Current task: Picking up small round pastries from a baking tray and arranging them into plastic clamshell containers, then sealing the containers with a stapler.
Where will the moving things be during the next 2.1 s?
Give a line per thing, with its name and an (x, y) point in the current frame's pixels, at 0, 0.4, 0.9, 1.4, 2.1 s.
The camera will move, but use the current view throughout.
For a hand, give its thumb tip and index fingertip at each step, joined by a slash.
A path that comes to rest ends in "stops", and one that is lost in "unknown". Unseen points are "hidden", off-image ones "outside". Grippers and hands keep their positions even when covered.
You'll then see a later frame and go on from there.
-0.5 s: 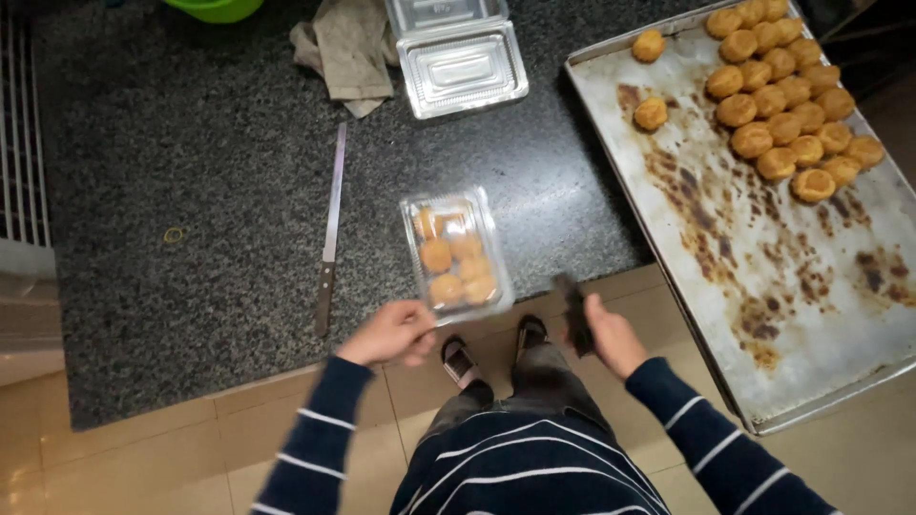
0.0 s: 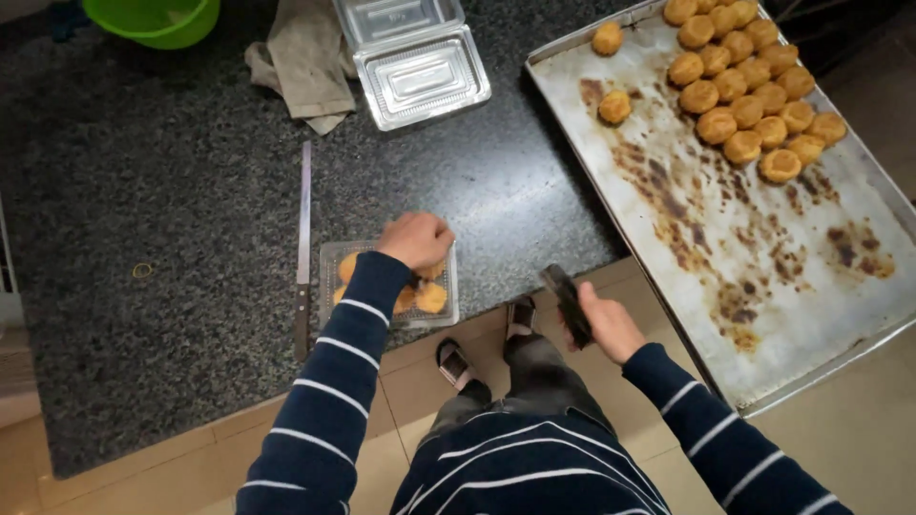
black stapler: (568, 305) (522, 314) (504, 314) (504, 316) (536, 220)
left hand: (446, 231)/(438, 244) (466, 270)/(457, 280) (477, 278)/(460, 290) (476, 268)/(467, 275) (408, 334)/(393, 343)
right hand: (574, 278)/(560, 335) (518, 304)/(538, 337) (502, 301)/(523, 334) (502, 312)/(520, 334) (473, 245)/(486, 222)

